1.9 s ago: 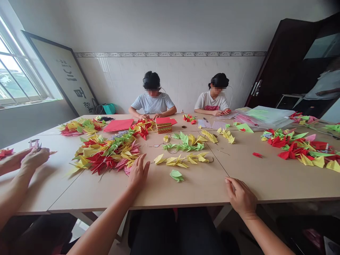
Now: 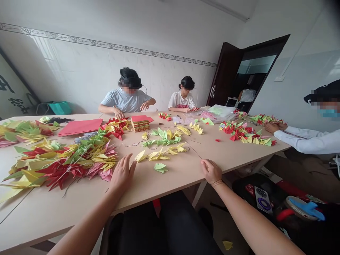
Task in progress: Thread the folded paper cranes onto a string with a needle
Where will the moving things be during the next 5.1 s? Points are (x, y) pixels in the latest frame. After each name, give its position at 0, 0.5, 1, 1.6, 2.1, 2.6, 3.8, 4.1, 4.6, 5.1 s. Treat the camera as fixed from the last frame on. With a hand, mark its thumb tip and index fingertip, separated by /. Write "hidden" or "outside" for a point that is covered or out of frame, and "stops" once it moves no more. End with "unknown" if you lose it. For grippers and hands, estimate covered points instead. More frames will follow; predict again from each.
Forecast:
string of yellow paper cranes: (161, 154) (161, 154) (161, 154) (161, 154) (161, 154) (166, 154) (163, 157) (164, 157) (162, 152) (169, 147)
left hand: (135, 161)/(134, 154) (136, 163)/(133, 156) (133, 165)/(131, 157) (131, 167)/(129, 159) (153, 147)/(153, 141) (164, 157)/(167, 150) (143, 159)/(146, 149) (152, 160)/(151, 149) (152, 157)/(152, 151) (172, 152)/(172, 142)

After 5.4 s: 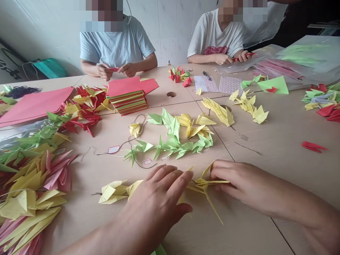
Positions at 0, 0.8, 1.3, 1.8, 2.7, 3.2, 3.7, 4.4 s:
string of yellow paper cranes: (190, 184) (184, 186) (181, 188) (181, 189) (180, 182) (182, 182) (177, 180) (165, 183)
left hand: (188, 204)/(192, 174) (187, 202)/(188, 184) (181, 192)/(181, 189) (179, 190)/(184, 182) (175, 186)/(182, 176) (186, 200)/(187, 175) (181, 196)/(180, 175) (150, 202)/(155, 168)
right hand: (215, 182)/(210, 190) (212, 180)/(226, 187) (210, 182)/(222, 187) (211, 184)/(206, 184) (210, 178)/(217, 189) (205, 174)/(203, 180) (206, 173)/(209, 180) (207, 176)/(210, 180)

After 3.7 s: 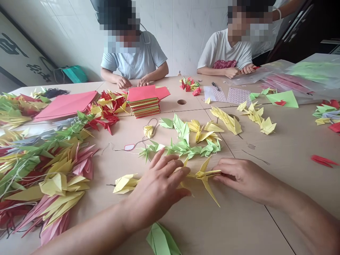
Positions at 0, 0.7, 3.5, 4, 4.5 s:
string of yellow paper cranes: (187, 176) (175, 179) (181, 179) (174, 179) (174, 181)
left hand: (190, 190)/(190, 172) (160, 194)/(166, 165) (152, 172)/(154, 153) (126, 189)/(130, 172) (143, 195)/(143, 175)
right hand: (213, 174)/(216, 182) (213, 176)/(216, 181) (229, 177)/(222, 172) unknown

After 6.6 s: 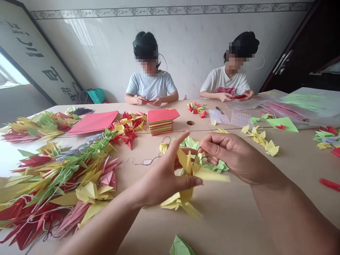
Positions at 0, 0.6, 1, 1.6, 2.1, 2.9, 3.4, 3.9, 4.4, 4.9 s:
string of yellow paper cranes: (187, 186) (186, 173) (183, 168) (188, 170) (198, 161) (195, 167) (192, 165) (190, 162) (198, 160) (208, 155)
left hand: (205, 184)/(192, 135) (194, 157)/(197, 143) (192, 156)/(193, 142) (198, 159)/(193, 153) (191, 179)/(196, 156) (207, 176)/(207, 162) (202, 165)/(196, 153) (200, 161)/(193, 155) (197, 158)/(196, 159) (195, 187)/(200, 186)
right hand: (199, 144)/(207, 159) (197, 154)/(203, 164) (199, 154)/(200, 161) (194, 155)/(199, 160) (209, 139)/(209, 145) (201, 149)/(202, 156) (197, 154)/(197, 163) (191, 154)/(194, 160) (200, 144)/(206, 155) (214, 135)/(217, 145)

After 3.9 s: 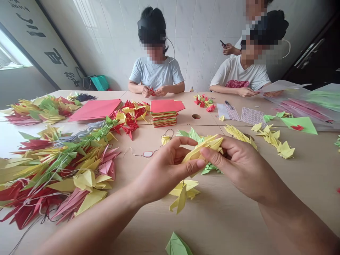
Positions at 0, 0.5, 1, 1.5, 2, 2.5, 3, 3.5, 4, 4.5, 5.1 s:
string of yellow paper cranes: (195, 159) (206, 158) (217, 153) (212, 159) (216, 155) (210, 159) (206, 161) (204, 157) (224, 150) (235, 140) (255, 132)
left hand: (208, 160)/(199, 151) (206, 156)/(203, 157) (198, 186)/(204, 185) (204, 169)/(200, 167) (201, 169)/(206, 154) (212, 166)/(204, 166) (214, 169)/(204, 160) (211, 164)/(197, 149) (209, 216)/(214, 181) (211, 182)/(206, 164) (195, 153)/(199, 151)
right hand: (198, 150)/(200, 158) (211, 139)/(215, 153) (231, 130)/(232, 142) (224, 140)/(227, 152) (230, 137)/(230, 144) (212, 150)/(218, 158) (212, 144)/(222, 160) (205, 155)/(201, 156) (231, 122)/(231, 134) (244, 126)/(243, 135) (288, 104)/(287, 105)

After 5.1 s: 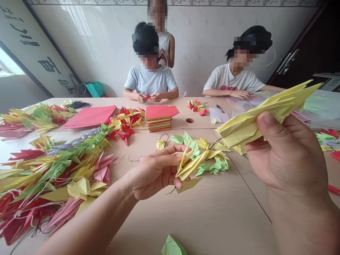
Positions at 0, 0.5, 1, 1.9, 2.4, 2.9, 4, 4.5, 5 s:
string of yellow paper cranes: (234, 135) (237, 130) (230, 140) (213, 151) (208, 148) (227, 140) (234, 130) stops
left hand: (186, 155)/(190, 153) (193, 165)/(200, 165) (186, 161)/(203, 169) (187, 152)/(198, 172) (198, 162)/(197, 174) (201, 183)/(206, 161) (192, 159)/(187, 140) (194, 164)/(193, 147) (200, 175)/(196, 150)
right hand: (255, 111)/(255, 111) (261, 108)/(259, 107) (250, 123)/(245, 115) (214, 150)/(212, 155) (202, 153)/(201, 153) (233, 128)/(231, 129) (239, 124)/(238, 126) (243, 114)/(243, 119) (246, 118)/(243, 123)

